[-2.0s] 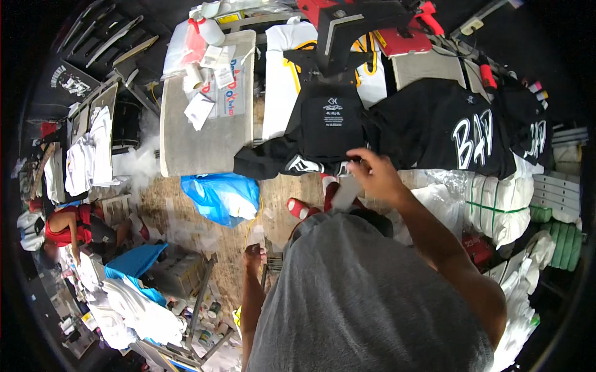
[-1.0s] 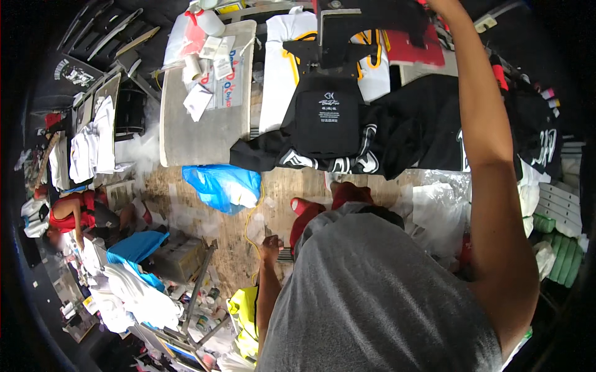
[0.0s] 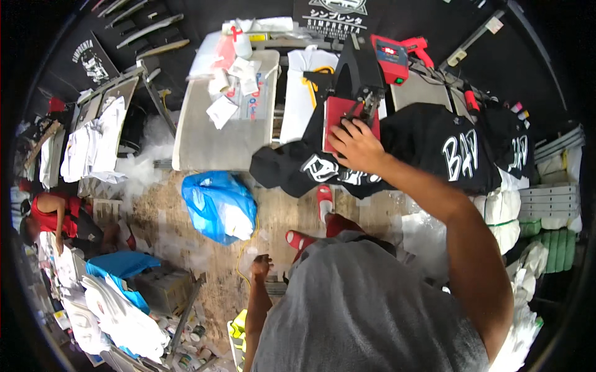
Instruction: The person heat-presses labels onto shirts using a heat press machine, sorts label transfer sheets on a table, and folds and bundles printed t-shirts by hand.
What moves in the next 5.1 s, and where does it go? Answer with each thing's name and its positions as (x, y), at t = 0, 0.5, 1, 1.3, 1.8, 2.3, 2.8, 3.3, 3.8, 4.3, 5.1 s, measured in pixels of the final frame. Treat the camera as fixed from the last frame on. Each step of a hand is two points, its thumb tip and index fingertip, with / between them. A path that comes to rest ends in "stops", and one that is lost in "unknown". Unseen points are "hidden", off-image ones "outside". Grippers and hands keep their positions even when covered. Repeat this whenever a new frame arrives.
red heat press swing head with handle: (354, 119) (351, 123) (351, 123) (351, 123) (351, 123) (351, 123) (350, 121) (351, 120) (347, 123) (351, 122) (384, 121)
left hand: (267, 255)/(268, 256) (263, 264)/(268, 262) (255, 254)/(258, 256) (259, 253)/(259, 252) (259, 252)/(259, 252) (258, 254)/(257, 253) (261, 259)/(261, 258) (251, 218)/(251, 218) (251, 220)/(254, 216) (261, 255)/(262, 255) (284, 144)/(285, 143)
right hand: (340, 156)/(331, 135) (355, 216)/(358, 212) (353, 210)/(356, 209) (336, 217)/(340, 215) (347, 221)/(353, 222) (344, 218)/(347, 212) (348, 165)/(348, 132) (337, 144)/(339, 141) (335, 153)/(338, 140) (346, 163)/(346, 141) (366, 35)/(368, 22)

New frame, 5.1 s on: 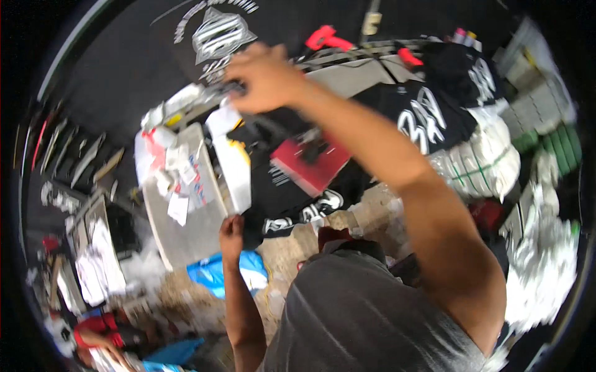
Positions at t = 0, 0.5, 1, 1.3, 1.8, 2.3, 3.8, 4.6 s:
red heat press swing head with handle: (311, 156) (300, 71) (293, 67) stops
black BAD print t-shirt: (296, 200) (294, 204) (290, 206) (292, 218) (360, 238) (391, 234) (400, 132) (400, 132)
black BAD print t-shirt: (485, 311) (485, 311) (485, 311) (485, 311) (485, 311) (485, 311) (486, 289) (494, 308)
left hand: (238, 217)/(239, 214) (248, 176)/(262, 182) (248, 173)/(249, 175) (275, 232)/(273, 228) (320, 282)/(315, 279) (349, 260)/(342, 255) (344, 216)/(347, 213) (352, 214)/(352, 213)
right hand: (234, 95)/(231, 76) (280, 31)/(286, 5) (297, 154)/(290, 150) (327, 204)/(324, 196) (420, 228)/(420, 216) (457, 229)/(457, 221) (481, 293)/(482, 295) (518, 332)/(516, 327)

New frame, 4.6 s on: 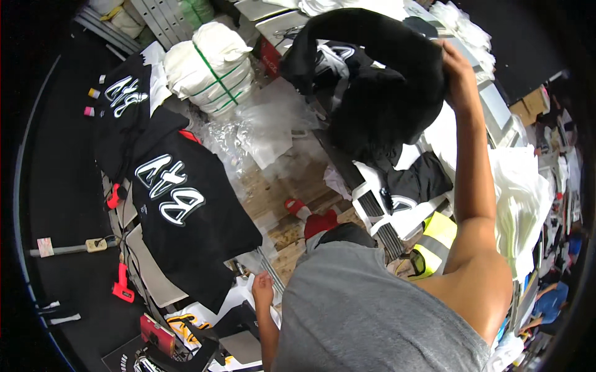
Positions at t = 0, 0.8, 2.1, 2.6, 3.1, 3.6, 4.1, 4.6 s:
black BAD print t-shirt: (382, 84) (252, 330) (219, 293) (211, 296) (257, 352) (272, 360) (311, 322) (309, 350)
left hand: (266, 273)/(266, 270) (262, 328)/(264, 316) (239, 294)/(235, 301) (263, 264)/(240, 265) (279, 340)/(276, 337) (321, 349)/(318, 350) (379, 325)/(375, 324) (352, 367)/(349, 367)
right hand: (434, 48)/(423, 49) (270, 193)/(263, 188) (235, 208)/(235, 215) (224, 266)/(225, 270) (256, 267)/(249, 278) (241, 267)/(230, 279) (330, 237)/(325, 232) (272, 241)/(269, 239)

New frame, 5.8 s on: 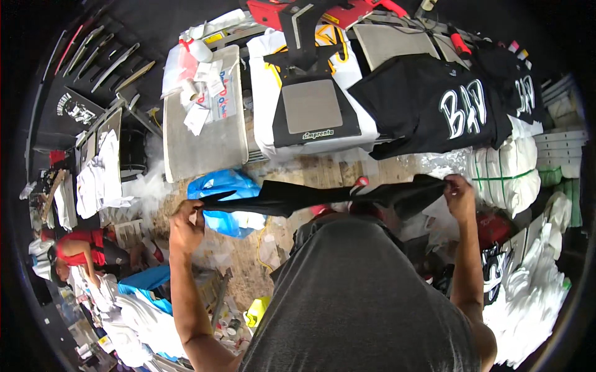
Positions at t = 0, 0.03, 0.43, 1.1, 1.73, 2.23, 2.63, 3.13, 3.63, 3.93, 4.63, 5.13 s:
black BAD print t-shirt: (321, 195) (321, 194) (324, 191) (313, 135) (316, 142) (318, 136) (317, 132) (314, 133) (309, 137) (309, 140) (317, 131) (322, 130)
left hand: (197, 207)/(199, 201) (196, 205)/(197, 199) (186, 197)/(186, 190) (256, 106)/(260, 95) (251, 110)/(254, 108) (250, 109)/(249, 109) (252, 102)/(251, 102) (248, 96)/(247, 97) (262, 91)/(263, 95) (267, 96)/(267, 96) (290, 154)/(297, 142) (287, 126)/(283, 121)
right hand: (449, 183)/(448, 177) (450, 180)/(449, 174) (455, 163)/(458, 159) (363, 85)/(358, 77) (376, 97)/(373, 93) (373, 89)/(374, 89) (371, 84)/(373, 83) (365, 77)/(366, 77) (347, 76)/(348, 76) (346, 83)/(346, 81) (349, 140)/(343, 134) (339, 88)/(341, 87)

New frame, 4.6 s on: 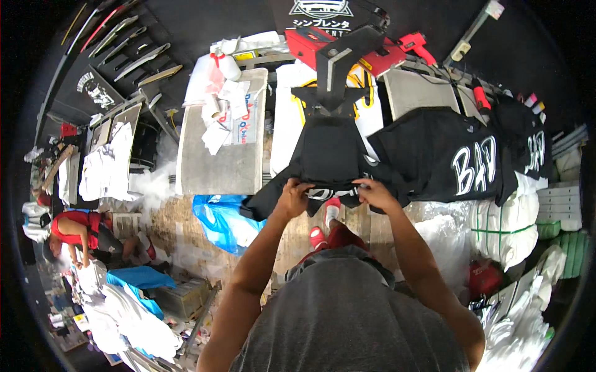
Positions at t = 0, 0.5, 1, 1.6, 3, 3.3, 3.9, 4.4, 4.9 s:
black BAD print t-shirt: (331, 169) (335, 169) (328, 187) stops
small neck label transfer sheet: hidden hidden (238, 109) (248, 111) (333, 144) stops
left hand: (302, 193)/(310, 182) (304, 166)/(300, 159) (266, 257)/(268, 258) (243, 266)/(245, 266) (323, 136)/(324, 127) (319, 149)/(321, 137) stops
right hand: (360, 188)/(356, 181) (360, 136)/(362, 134) (255, 106)/(260, 104) (252, 105)/(260, 101) (344, 151)/(344, 137) stops

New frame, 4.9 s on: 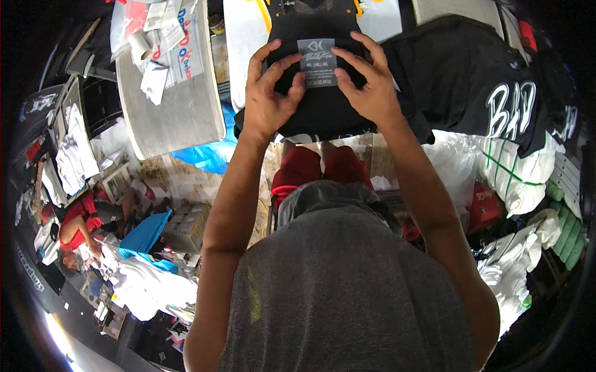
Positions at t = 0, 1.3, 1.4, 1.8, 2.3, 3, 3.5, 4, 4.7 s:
red heat press swing head with handle: hidden hidden hidden hidden hidden (375, 71) (332, 62) hidden hidden
left hand: (298, 74)/(299, 56) (299, 75)/(300, 55) (299, 75)/(300, 54) (292, 72)/(297, 54) (228, 103)/(225, 86) (228, 151)/(229, 145) (240, 181)/(241, 175) (234, 255)/(235, 251) (232, 255)/(237, 251)

